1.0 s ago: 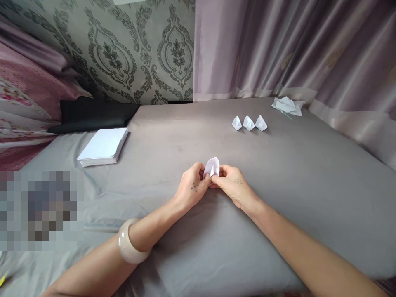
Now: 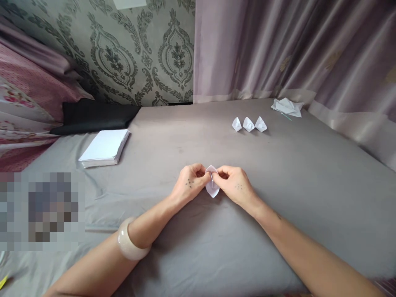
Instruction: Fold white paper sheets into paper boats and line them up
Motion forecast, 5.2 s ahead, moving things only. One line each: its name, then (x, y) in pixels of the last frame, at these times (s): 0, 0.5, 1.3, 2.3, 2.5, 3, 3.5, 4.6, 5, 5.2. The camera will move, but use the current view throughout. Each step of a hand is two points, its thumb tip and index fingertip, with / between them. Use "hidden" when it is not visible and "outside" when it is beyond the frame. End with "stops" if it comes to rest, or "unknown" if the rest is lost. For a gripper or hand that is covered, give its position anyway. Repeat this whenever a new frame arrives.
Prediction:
white paper boat: (212, 181) (209, 170) (210, 173) (213, 175) (214, 176) (223, 135) (225, 124) stops
left hand: (211, 173)/(208, 179) (203, 164)/(206, 169) (203, 176)/(209, 174) (208, 173)/(211, 174) (210, 174)/(210, 176) (199, 153)/(196, 147) (196, 160)/(197, 154) (183, 196)/(191, 191) (114, 146)/(108, 142) (123, 149)/(112, 143)
right hand: (213, 173)/(211, 179) (217, 167)/(214, 168) (218, 173)/(213, 176) (215, 181)/(213, 178) (219, 180)/(216, 178) (229, 145)/(226, 147) (227, 130)/(227, 130) (220, 168)/(220, 160) (210, 168)/(209, 160) (210, 167)/(209, 160)

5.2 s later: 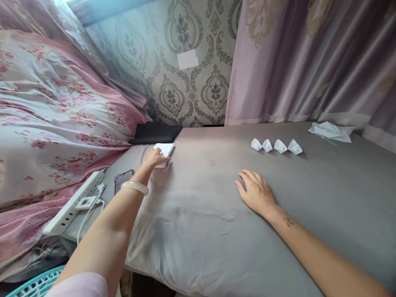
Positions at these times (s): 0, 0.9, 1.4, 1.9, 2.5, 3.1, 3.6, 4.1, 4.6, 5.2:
white paper sheet: (162, 153) (217, 158) (237, 175) (237, 179) (236, 178) (236, 178) (236, 178) (236, 175) (241, 180) (242, 181)
left hand: (169, 158)/(163, 153) (216, 174)/(218, 173) (232, 190)/(238, 182) (231, 186)/(233, 188) (225, 179)/(224, 171) (227, 180)/(228, 182) (232, 185)/(238, 185) (230, 183)/(230, 186) (231, 184)/(238, 184) (232, 186)/(236, 187)
right hand: (239, 182)/(238, 175) (246, 183)/(244, 169) (256, 191)/(240, 184) (254, 189)/(252, 197) (248, 181)/(253, 189) (250, 181)/(254, 189) (250, 181)/(245, 181) (248, 185)/(244, 187) (251, 189)/(239, 180) (251, 191)/(247, 192)

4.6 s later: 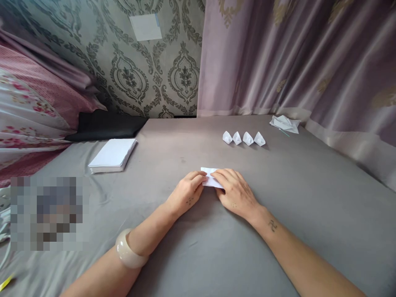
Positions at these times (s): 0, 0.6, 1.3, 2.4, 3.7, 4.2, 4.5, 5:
left hand: (202, 183)/(209, 181) (204, 184)/(207, 184) (206, 174)/(202, 181) (205, 175)/(200, 182) (201, 196)/(205, 193) (201, 179)/(202, 181) (205, 181)/(203, 177) (200, 181)/(203, 180)
right hand: (222, 185)/(210, 177) (222, 187)/(219, 188) (220, 173)/(225, 183) (220, 173)/(224, 181) (213, 192)/(213, 180) (223, 186)/(225, 190) (221, 184)/(224, 170) (221, 179)/(216, 170)

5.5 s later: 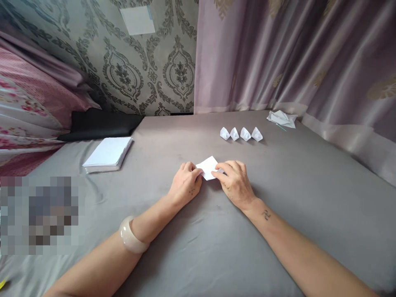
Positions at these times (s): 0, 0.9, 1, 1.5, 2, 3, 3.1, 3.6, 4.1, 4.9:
left hand: (199, 175)/(203, 174) (203, 182)/(205, 181) (204, 180)/(205, 181) (203, 176)/(203, 178) (204, 175)/(203, 179) (204, 179)/(209, 181) (205, 182)/(208, 183) (200, 187)/(203, 187) (198, 166)/(195, 159) (192, 183)/(200, 178)
right hand: (220, 173)/(213, 175) (217, 181)/(217, 182) (216, 180)/(216, 181) (217, 172)/(218, 178) (217, 172)/(219, 178) (223, 174)/(229, 176) (225, 171)/(225, 173) (207, 189)/(205, 173) (206, 190)/(205, 176) (209, 182)/(203, 173)

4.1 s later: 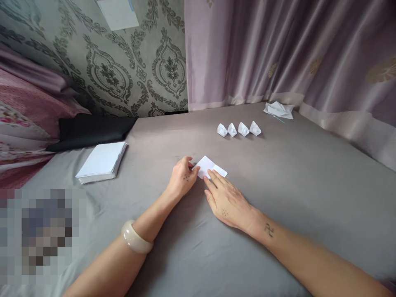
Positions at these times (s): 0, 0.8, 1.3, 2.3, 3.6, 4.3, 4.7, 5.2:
white paper sheet: (209, 168) (201, 169) (200, 167) (201, 170) stops
left hand: (197, 167)/(194, 160) (193, 185)/(200, 179) (202, 186)/(204, 187) (199, 177)/(198, 185) (198, 178)/(195, 182) (199, 181)/(202, 186) (197, 175)/(194, 184) (195, 175)/(194, 181)
right hand: (208, 191)/(205, 177) (209, 183)/(203, 174) (211, 181)/(201, 175) (211, 177)/(208, 180) (219, 177)/(210, 179) (217, 178)/(204, 176) (209, 176)/(206, 182) (207, 176)/(209, 183)

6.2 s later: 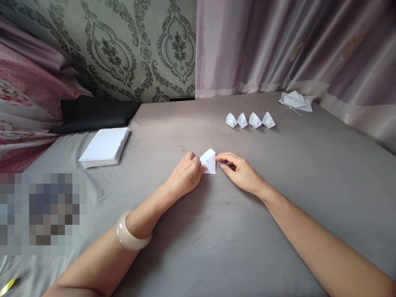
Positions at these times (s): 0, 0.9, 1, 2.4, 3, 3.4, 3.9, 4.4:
left hand: (204, 168)/(200, 170) (200, 171)/(205, 171) (204, 176)/(206, 177) (207, 191)/(208, 193) (206, 192)/(207, 194) (207, 191)/(208, 192) (206, 194)/(209, 189) (192, 168)/(209, 165)
right hand: (224, 165)/(214, 161) (227, 175)/(216, 177) (227, 176)/(216, 177) (219, 165)/(223, 169) (219, 165)/(223, 169) (220, 164)/(221, 165) (228, 182)/(214, 176) (230, 189)/(210, 174)

